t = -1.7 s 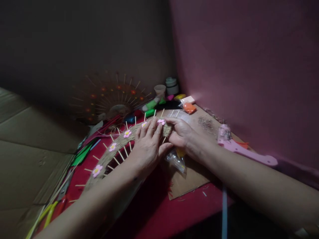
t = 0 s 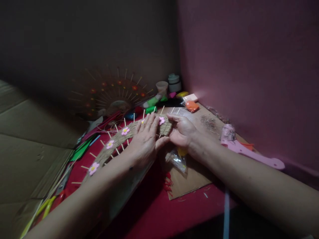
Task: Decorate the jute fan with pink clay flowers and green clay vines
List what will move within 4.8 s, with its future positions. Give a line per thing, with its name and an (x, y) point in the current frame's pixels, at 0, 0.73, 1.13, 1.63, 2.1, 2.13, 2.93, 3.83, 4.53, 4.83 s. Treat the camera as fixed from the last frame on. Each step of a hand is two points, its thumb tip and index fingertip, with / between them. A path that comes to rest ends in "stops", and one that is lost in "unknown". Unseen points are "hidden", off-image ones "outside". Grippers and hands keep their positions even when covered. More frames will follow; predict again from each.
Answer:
jute fan with pink flowers: (122, 147) (114, 158) (112, 163) (93, 186) stops
yellow clay packet: (180, 157) (180, 157) (177, 159) (161, 158) (152, 153) (151, 153) (157, 154) (153, 157) (158, 149) (154, 154)
left hand: (167, 138)/(160, 117) (142, 162)/(146, 143) (151, 159)/(152, 146) (149, 164)/(153, 163) (146, 157)/(144, 156) (146, 158)/(144, 158) (152, 159)/(154, 165) (152, 161)/(154, 168) (133, 152)/(135, 153) (141, 157)/(142, 156)
right hand: (164, 116)/(160, 112) (166, 108)/(167, 107) (177, 158)/(162, 153) (172, 157)/(154, 153) (154, 155)/(143, 152) (155, 155)/(142, 153) (160, 161)/(146, 145) (158, 163)/(144, 147) (161, 154)/(150, 141) (161, 158)/(146, 140)

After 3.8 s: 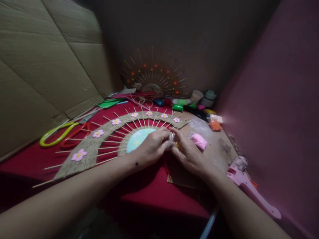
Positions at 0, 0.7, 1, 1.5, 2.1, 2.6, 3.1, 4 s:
small yellow clay piece: hidden (165, 126) (167, 131) hidden hidden (166, 130) (169, 134) hidden
left hand: (173, 142)/(172, 148) (166, 126)/(166, 128) (170, 134)/(169, 133) (171, 142)/(170, 141) (173, 144)/(174, 147) (169, 131)/(166, 134) (169, 134)/(169, 136) (175, 144)/(173, 147)

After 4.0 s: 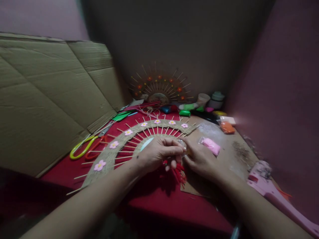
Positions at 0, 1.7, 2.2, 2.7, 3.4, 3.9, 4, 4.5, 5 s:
yellow clay packet: (183, 147) (202, 160) stops
left hand: (185, 151)/(183, 154) (195, 181)/(196, 184) (193, 168)/(200, 174) (193, 162)/(197, 164) (194, 164)/(194, 167) (194, 161)/(192, 164) (194, 161)/(193, 163) (190, 152)/(188, 155) (187, 146)/(186, 145)

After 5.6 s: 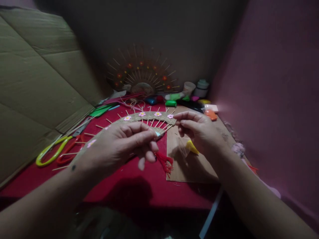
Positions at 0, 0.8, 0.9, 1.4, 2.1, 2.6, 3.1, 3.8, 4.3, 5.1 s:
yellow clay packet: (190, 148) (190, 148) (190, 148) (190, 148) (190, 148) (190, 148) (190, 148) (190, 148) (182, 154) (181, 144)
left hand: (155, 135)/(157, 141) (172, 107)/(173, 106) (172, 108)/(172, 108) (173, 115)/(172, 116) (168, 113)/(169, 115) (166, 112)/(170, 113) (170, 117)/(171, 120) (166, 114)/(171, 112) (155, 134)/(161, 132) (174, 137)/(170, 145)
right hand: (179, 123)/(175, 118) (190, 120)/(180, 118) (189, 120)/(180, 118) (190, 120)/(181, 118) (190, 120)/(181, 117) (190, 120)/(181, 119) (190, 120)/(181, 119) (194, 117)/(185, 114) (182, 149)/(181, 153) (176, 125)/(174, 121)

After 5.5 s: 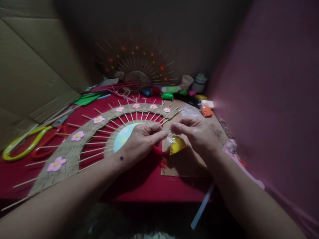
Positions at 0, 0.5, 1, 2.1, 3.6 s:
jute fan with pink flowers: (115, 130) (115, 130) (115, 130) (122, 124) hidden
yellow clay packet: (176, 144) (178, 143) (182, 147) (208, 93) (198, 97)
left hand: (168, 133)/(158, 145) (169, 132)/(164, 140) (169, 135)/(160, 145) (179, 109)/(174, 110) (203, 95)/(202, 93)
right hand: (170, 125)/(174, 130) (169, 129)/(171, 132) (165, 131)/(168, 135) (164, 132)/(167, 138) unknown

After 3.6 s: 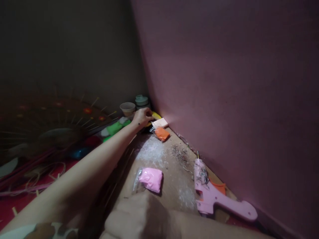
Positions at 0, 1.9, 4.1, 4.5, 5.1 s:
yellow clay packet: (150, 121) (143, 129) stops
pink clay packet: (151, 179) (148, 182) (157, 183) stops
green clay packet: (130, 124) (130, 124) (130, 124) (127, 123) (108, 115)
left hand: (154, 116)/(153, 113) outside/(19, 215) unknown

